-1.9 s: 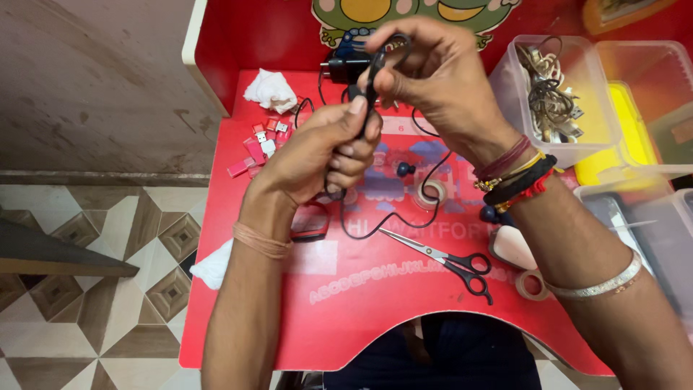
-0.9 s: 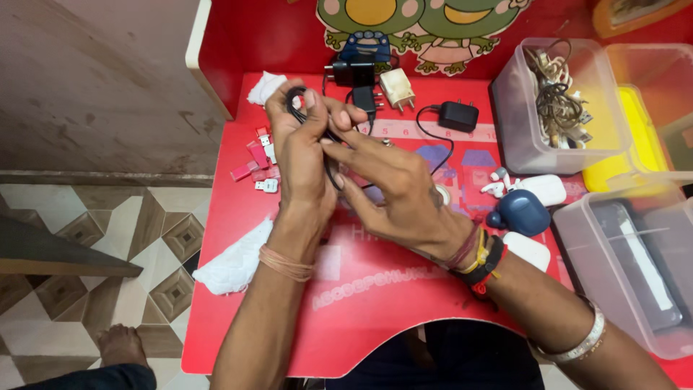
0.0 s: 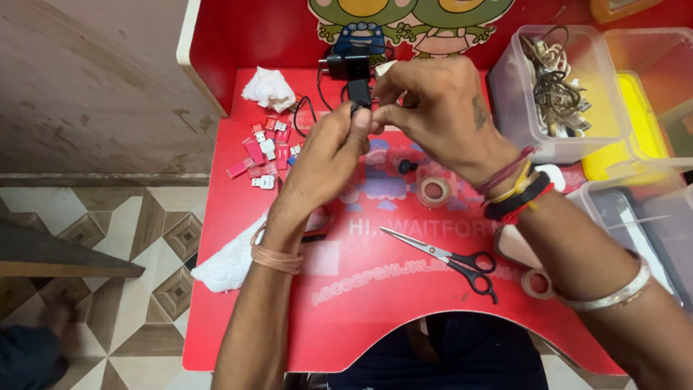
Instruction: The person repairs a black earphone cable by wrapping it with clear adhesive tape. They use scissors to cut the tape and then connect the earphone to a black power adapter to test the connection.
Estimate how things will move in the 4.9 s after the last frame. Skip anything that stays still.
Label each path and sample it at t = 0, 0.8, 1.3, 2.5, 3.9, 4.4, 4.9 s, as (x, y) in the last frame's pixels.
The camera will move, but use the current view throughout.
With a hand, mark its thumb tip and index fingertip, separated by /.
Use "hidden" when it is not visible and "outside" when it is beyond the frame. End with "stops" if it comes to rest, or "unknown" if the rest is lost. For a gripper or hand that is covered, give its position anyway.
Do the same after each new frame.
black power adapter with cable: (358, 113) (333, 111) (318, 115) (333, 115) (330, 114) (297, 122) (298, 137)
left hand: (362, 102)/(367, 123) (332, 82)/(341, 96) (297, 84)/(322, 95) (338, 91)/(348, 111) (341, 94)/(344, 101) (267, 83)/(292, 106) (207, 74)/(238, 83)
right hand: (368, 115)/(377, 97) (356, 116)/(351, 94) (334, 129)/(355, 95) (393, 79)/(391, 74) (351, 110)/(353, 103) (360, 149)/(362, 131) (346, 186)/(344, 163)

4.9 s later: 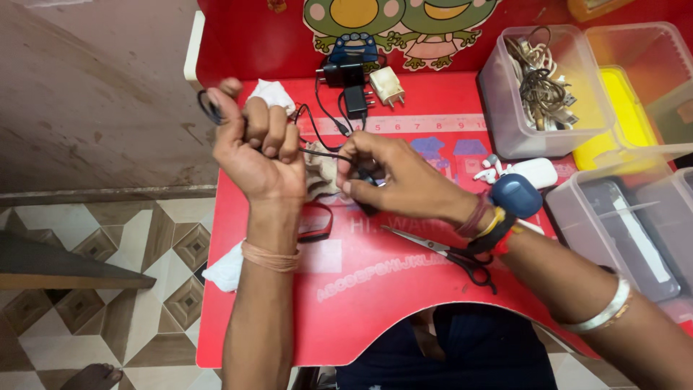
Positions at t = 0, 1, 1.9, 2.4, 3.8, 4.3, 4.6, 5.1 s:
black power adapter with cable: (298, 146) (384, 124) (372, 159) (381, 172) (407, 134) (406, 149) (418, 156) (442, 107)
left hand: (212, 92)/(241, 99) (345, 98)/(380, 104) (396, 180)/(355, 75) (397, 214)/(381, 79) (424, 159)/(396, 69) (412, 164)/(404, 113) (417, 178)/(421, 114) (441, 162)/(408, 93)
right hand: (345, 191)/(343, 169) (381, 139)/(385, 99) (399, 173)/(391, 91) (407, 188)/(397, 165) (446, 120)/(446, 108) (424, 157)/(421, 129) (420, 157)/(415, 131) (450, 86)/(433, 93)

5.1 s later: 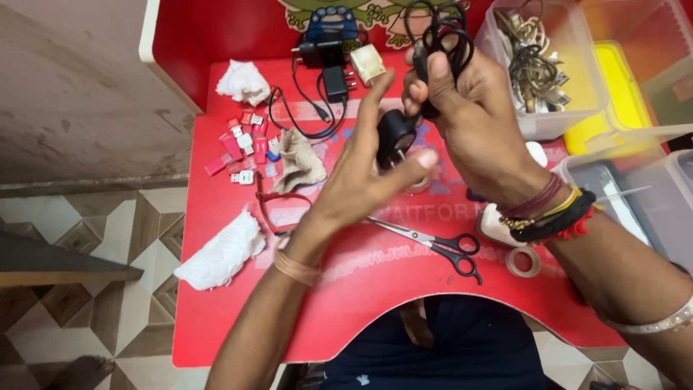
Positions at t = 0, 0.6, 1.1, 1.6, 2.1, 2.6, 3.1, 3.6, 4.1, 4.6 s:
black power adapter with cable: (422, 87) (401, 125) (390, 148) (355, 140) (323, 108) (372, 108) (323, 97) (287, 102) (334, 110) (391, 147)
clear adhesive tape roll: (417, 182) (417, 182) (417, 182) (417, 182) (417, 182) (417, 182) (417, 182) (417, 182) (422, 165) (432, 149)
left hand: (422, 147)/(388, 72) (389, 128)/(413, 112) (370, 127)/(395, 122) (320, 92)/(347, 96) (320, 88)/(370, 97) (365, 102)/(385, 55) (308, 91)/(351, 83) (278, 85)/(301, 108) (388, 130)/(384, 117) (400, 156)/(407, 131)
right hand: (430, 63)/(413, 72) (396, 122)/(391, 109) (390, 131)/(394, 147) (366, 121)/(330, 106) (354, 144)/(345, 119) (372, 91)/(367, 118) (348, 116)/(354, 118) (439, 179)/(421, 164) (440, 172)/(432, 162) (446, 155)/(438, 155)

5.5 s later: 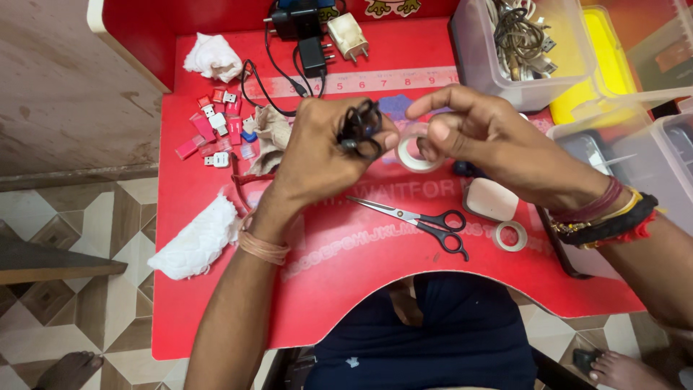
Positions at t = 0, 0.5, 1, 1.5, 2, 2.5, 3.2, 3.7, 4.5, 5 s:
black power adapter with cable: (360, 130) (353, 145) (340, 139) (338, 138) (340, 119) (372, 100) (400, 108) (417, 103) (395, 99) (428, 113)
clear adhesive tape roll: (419, 151) (450, 163) (443, 171) (444, 177) (444, 183) (438, 158) (452, 131) (460, 132) (480, 107) (457, 117)
left hand: (394, 136)/(379, 138) (373, 152)/(363, 150) (365, 161)/(356, 154) (357, 167)/(349, 162) (371, 176)/(372, 135) (378, 101)/(395, 84) (385, 100)/(389, 97) (405, 122)/(396, 119) (390, 103)/(380, 106) (412, 125)/(393, 93)
right hand: (432, 128)/(411, 119) (421, 183)/(417, 152) (458, 184)/(428, 175) (420, 172)/(417, 195) (426, 164)/(415, 179) (429, 117)/(412, 129) (439, 80)/(420, 97) (443, 89)/(423, 104) (468, 62)/(448, 73) (418, 103)/(402, 87)

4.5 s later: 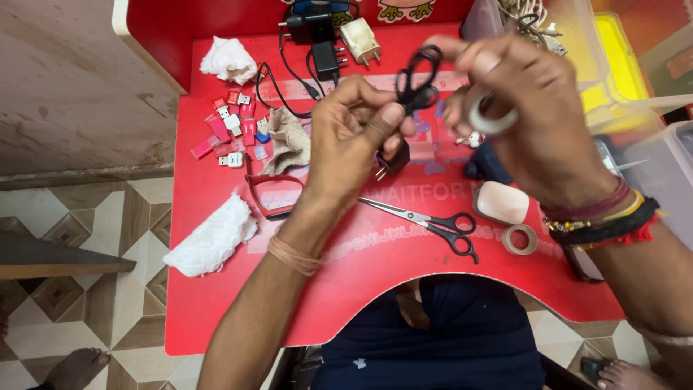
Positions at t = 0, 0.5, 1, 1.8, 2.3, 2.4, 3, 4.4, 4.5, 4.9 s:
black power adapter with cable: (407, 102) (440, 116) (423, 104) (396, 93) (414, 116) (415, 116) (421, 103) (388, 68) (375, 85) (373, 107)
clear adhesive tape roll: (491, 110) (467, 120) (463, 120) (415, 135) (429, 91) (426, 90) (402, 84) (382, 93) (385, 81) (376, 68)
left hand: (402, 106)/(392, 108) (424, 127)/(405, 97) (407, 107)/(396, 113) (382, 99)/(375, 103) (403, 124)/(405, 108) (403, 124)/(406, 110) (404, 106)/(391, 96) (354, 86)/(350, 87) (359, 95)/(358, 96) (365, 108)/(369, 94)
right hand: (480, 67)/(460, 77) (430, 106)/(414, 90) (435, 116)/(438, 98) (408, 167)/(409, 117) (430, 106)/(440, 74) (423, 101)/(437, 70) (494, 18)/(428, 59) (382, 127)/(395, 98) (388, 106)/(400, 82) (373, 55)/(396, 66)

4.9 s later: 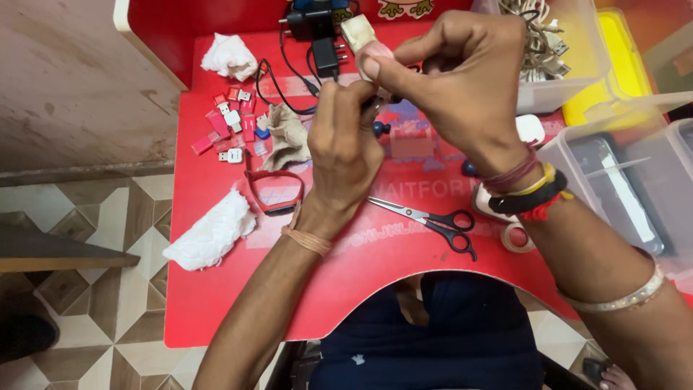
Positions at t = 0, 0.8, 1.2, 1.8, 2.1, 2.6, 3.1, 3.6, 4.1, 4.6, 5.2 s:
black power adapter with cable: (374, 102) (370, 68) (387, 88) (353, 84) (370, 93) (373, 99) (377, 98) (387, 111) (352, 95) (349, 87) (362, 100)
clear adhesive tape roll: (376, 62) (383, 88) (385, 101) (386, 120) (394, 124) (386, 125) (387, 127) (403, 141) (416, 160) (414, 164) (386, 164)
black-handled scissors: (426, 219) (426, 219) (426, 219) (426, 219) (426, 219) (421, 215) (420, 213) (412, 206) (412, 206) (412, 206) (417, 215)
left hand: (366, 103)/(370, 89) (356, 75)/(360, 56) (391, 102)/(381, 73) (360, 88)/(352, 75) (376, 104)/(370, 84) (376, 111)/(374, 91) (379, 116)/(378, 92) (390, 124)/(387, 102) (356, 100)/(354, 88) (357, 94)/(352, 83) (366, 114)/(364, 94)
right hand: (372, 49)/(396, 60) (386, 87)/(385, 80) (389, 100)/(408, 92) (387, 145)/(404, 129) (398, 143)/(417, 112) (457, 229)/(450, 222) (428, 213)/(438, 187) (397, 151)/(413, 135) (418, 171)/(432, 165) (407, 178)/(425, 174) (442, 251)/(440, 234)

